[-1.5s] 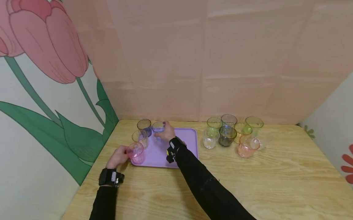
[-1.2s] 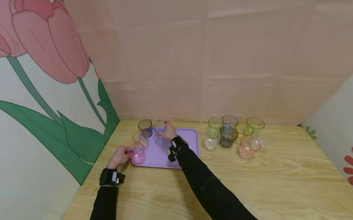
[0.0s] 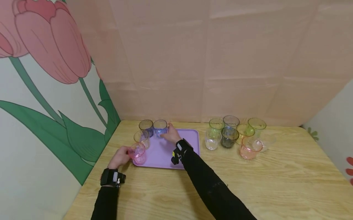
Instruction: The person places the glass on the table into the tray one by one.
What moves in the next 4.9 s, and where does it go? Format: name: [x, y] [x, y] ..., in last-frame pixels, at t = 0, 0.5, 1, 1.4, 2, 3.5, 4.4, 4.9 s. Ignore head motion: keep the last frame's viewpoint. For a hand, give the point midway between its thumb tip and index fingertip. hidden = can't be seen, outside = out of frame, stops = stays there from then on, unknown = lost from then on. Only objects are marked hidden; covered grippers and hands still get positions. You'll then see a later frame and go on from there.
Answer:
clear glass: [212, 141] [212, 141] [212, 141] [212, 141] hidden [207, 139] [206, 139] [202, 137]
right hand: [174, 129] [177, 130] [181, 135] [191, 138] [212, 133] [215, 136] [215, 137] [209, 134]

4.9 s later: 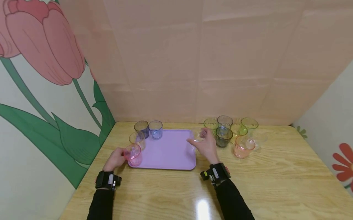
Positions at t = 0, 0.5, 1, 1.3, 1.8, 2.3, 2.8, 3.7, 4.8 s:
clear glass: [197, 137] [185, 141] [175, 142] [168, 141] [160, 139] [155, 140] [153, 141] stops
right hand: [204, 134] [192, 137] [182, 139] [174, 139] [167, 140] [164, 140] [162, 141] [164, 142] [199, 135]

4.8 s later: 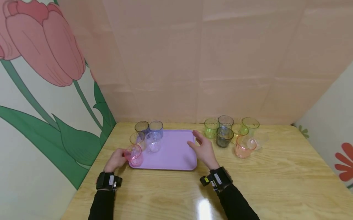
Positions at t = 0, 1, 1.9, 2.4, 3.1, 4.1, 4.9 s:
clear glass: [259, 142] [259, 142] [259, 142] [259, 142] [260, 142] [272, 137] [258, 134]
right hand: [199, 136] [252, 125] [277, 134] [273, 135] [270, 137] [282, 133] [266, 127]

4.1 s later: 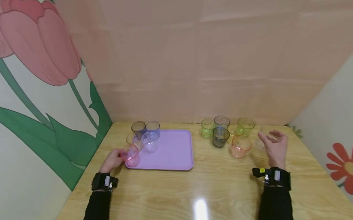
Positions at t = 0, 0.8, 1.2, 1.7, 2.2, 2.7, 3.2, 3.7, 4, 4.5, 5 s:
clear glass: [267, 137] [253, 134] [234, 135] [214, 137] [196, 140] [186, 144] [177, 149] [171, 153] [166, 154] [155, 155] [151, 155]
right hand: [276, 133] [261, 127] [240, 127] [218, 132] [202, 137] [192, 142] [182, 147] [177, 151] [173, 152] [162, 155] [159, 157]

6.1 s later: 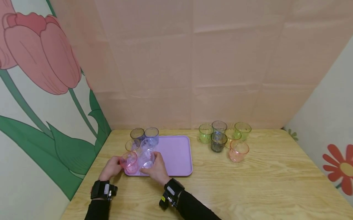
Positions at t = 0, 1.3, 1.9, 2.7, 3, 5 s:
right hand: [155, 162] [173, 159] [196, 140] [234, 134] [240, 137] unknown

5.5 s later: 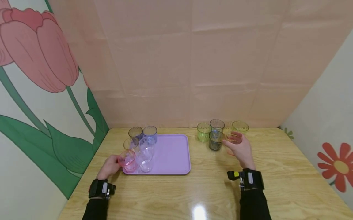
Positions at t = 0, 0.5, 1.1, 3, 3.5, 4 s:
peach-colored glass: [233, 144] [217, 140] [191, 144] hidden hidden [164, 135]
right hand: [236, 136] [220, 135] [195, 140] unknown

